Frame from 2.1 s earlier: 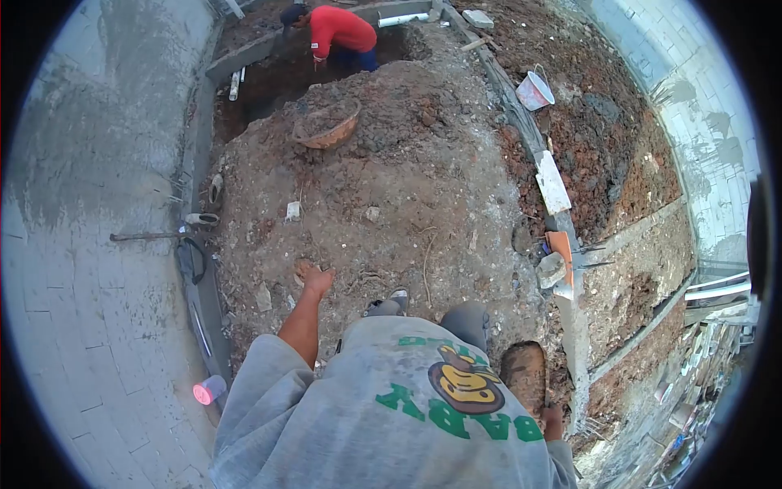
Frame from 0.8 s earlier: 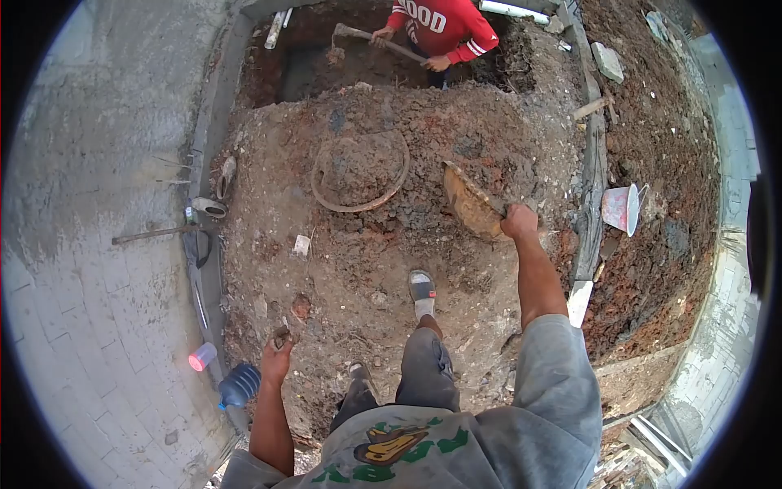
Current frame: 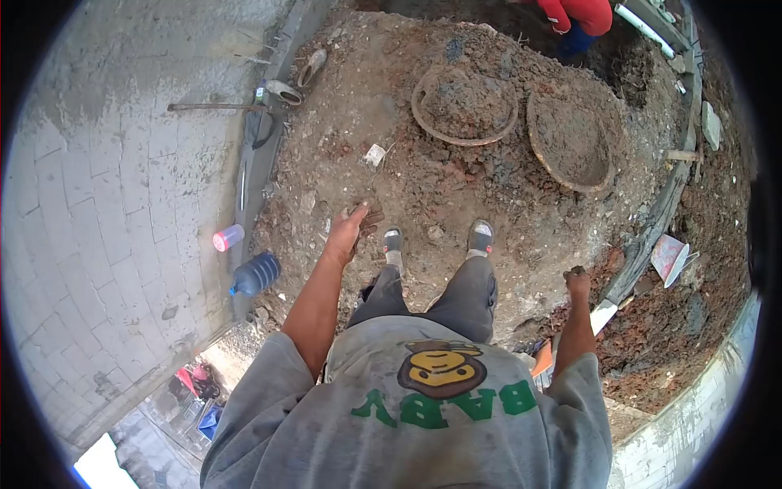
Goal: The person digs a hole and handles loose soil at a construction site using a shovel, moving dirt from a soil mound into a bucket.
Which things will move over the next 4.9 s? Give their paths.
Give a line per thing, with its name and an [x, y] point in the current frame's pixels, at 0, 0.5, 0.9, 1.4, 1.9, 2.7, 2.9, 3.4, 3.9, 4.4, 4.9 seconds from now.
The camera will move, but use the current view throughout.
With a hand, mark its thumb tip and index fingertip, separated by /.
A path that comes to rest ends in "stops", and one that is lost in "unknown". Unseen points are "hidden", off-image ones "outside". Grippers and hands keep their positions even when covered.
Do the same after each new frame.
left hand: [366, 210]/[369, 201] [288, 214]/[290, 205] [257, 261]/[258, 257] [196, 230]/[197, 228] [291, 386]/[288, 401] [262, 300]/[266, 301] [233, 260]/[239, 264] [209, 169]/[214, 165] [219, 171]/[219, 172] [227, 72]/[233, 71] [251, 46]/[252, 47]
right hand: [566, 274]/[571, 272] [520, 279]/[522, 276] [418, 235]/[428, 235] [372, 135]/[375, 136] [246, 108]/[251, 105] [185, 168]/[197, 154] [400, 274]/[426, 268] [333, 167]/[351, 156] [303, 231]/[311, 236] [321, 189]/[329, 194] [299, 155]/[306, 158]

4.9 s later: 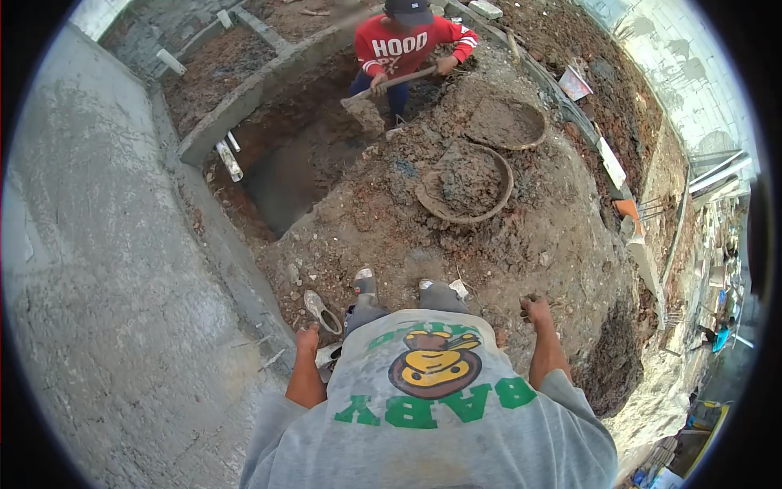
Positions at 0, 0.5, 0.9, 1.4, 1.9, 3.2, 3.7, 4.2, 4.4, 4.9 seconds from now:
left hand: [316, 326]/[313, 329] [282, 252]/[282, 253] [306, 248]/[307, 252] [332, 223]/[328, 226] [303, 256]/[296, 261] [312, 278]/[301, 280] [308, 274]/[299, 280] [310, 276]/[299, 279] [306, 277]/[298, 283] [309, 270]/[304, 273]
right hand: [522, 303]/[522, 301] [486, 334]/[485, 336] [496, 352]/[495, 361] [485, 366]/[484, 372] [508, 341]/[507, 345] [508, 336]/[507, 334] [505, 331]/[502, 332] [503, 331]/[501, 330] [504, 330]/[503, 330] [498, 327]/[497, 327]

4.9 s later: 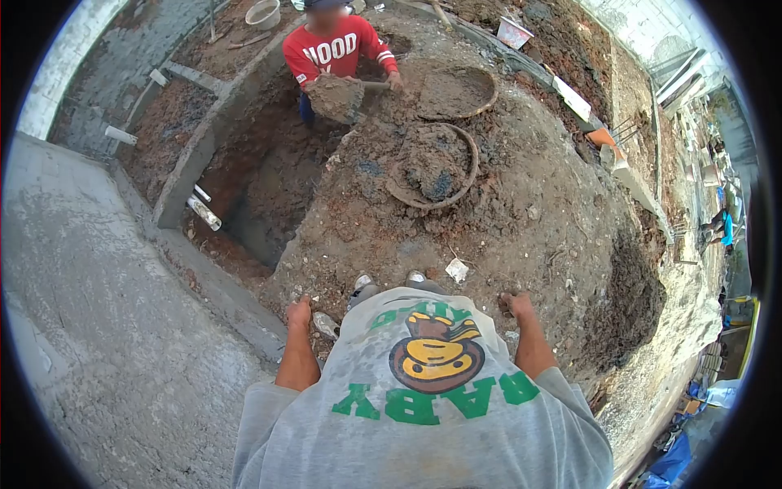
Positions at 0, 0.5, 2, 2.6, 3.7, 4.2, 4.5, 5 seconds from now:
muddy orange scoop basket: [433, 165] [433, 165] [433, 165] [440, 165] [450, 186] [465, 175] [448, 177] [549, 254]
left hand: [305, 297]/[302, 301] [306, 293]/[303, 297] [390, 206]/[384, 220] [414, 201]/[418, 202] [421, 191]/[413, 205] [410, 160]/[395, 171] [392, 131]/[368, 135] [528, 218]/[516, 217]
right hand: [502, 297]/[502, 297] [515, 297]/[514, 297] [481, 132]/[483, 134] [439, 125]/[443, 129] [472, 173]/[478, 179] [496, 163]/[499, 175] [490, 169]/[486, 182] [577, 254]/[570, 259]

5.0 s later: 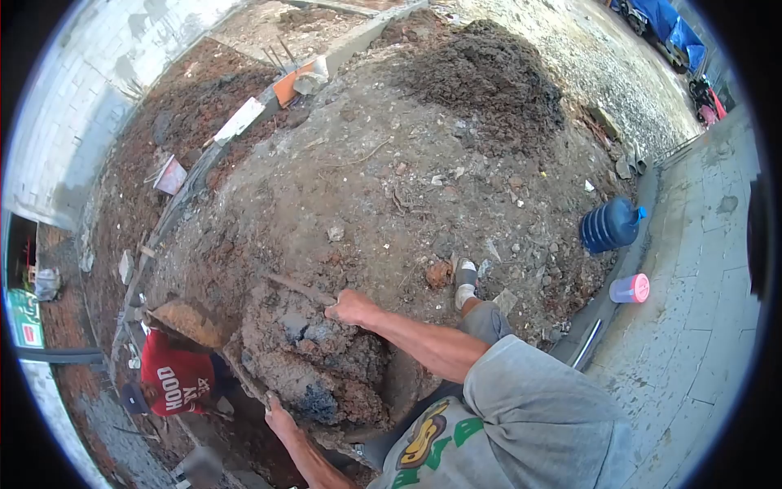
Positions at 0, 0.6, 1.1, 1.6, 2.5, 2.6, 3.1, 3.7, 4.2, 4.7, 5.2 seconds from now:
muddy orange scoop basket: [323, 361] [589, 137] [559, 43] [515, 22] [496, 25] [494, 27] [491, 12] [510, 5] outside outside [408, 8]
left hand: [271, 393]/[275, 391] [540, 109]/[526, 123] [520, 37]/[524, 42] [497, 31]/[492, 35] [398, 61]/[393, 66] [388, 67]/[382, 71] [409, 60]/[404, 68] [385, 51]/[380, 59] [396, 46]/[390, 54] [381, 92]/[377, 103] [353, 77]/[349, 85]
right hand: [330, 314]/[343, 312] [612, 138]/[615, 153] [590, 56]/[592, 65] [545, 49]/[550, 55] [487, 24]/[487, 22] [486, 25]/[487, 26] [506, 20]/[509, 21] [544, 8]/[543, 10] outside outside outside/[436, 2]

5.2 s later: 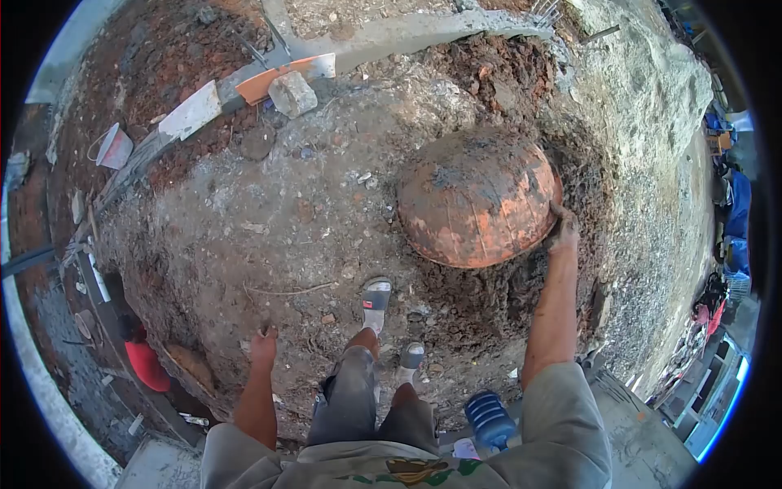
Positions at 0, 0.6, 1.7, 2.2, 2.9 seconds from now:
muddy orange scoop basket: [479, 198] [442, 163] [420, 154] [337, 149] [463, 415]
left hand: [274, 328]/[270, 323] [303, 321]/[299, 317] [302, 341]/[301, 341] [309, 347]/[308, 344] [297, 439]/[295, 431]
right hand: [558, 204]/[548, 199] [455, 177]/[455, 177] [448, 160]/[451, 161] [340, 176]/[354, 177] [495, 417]/[509, 397]

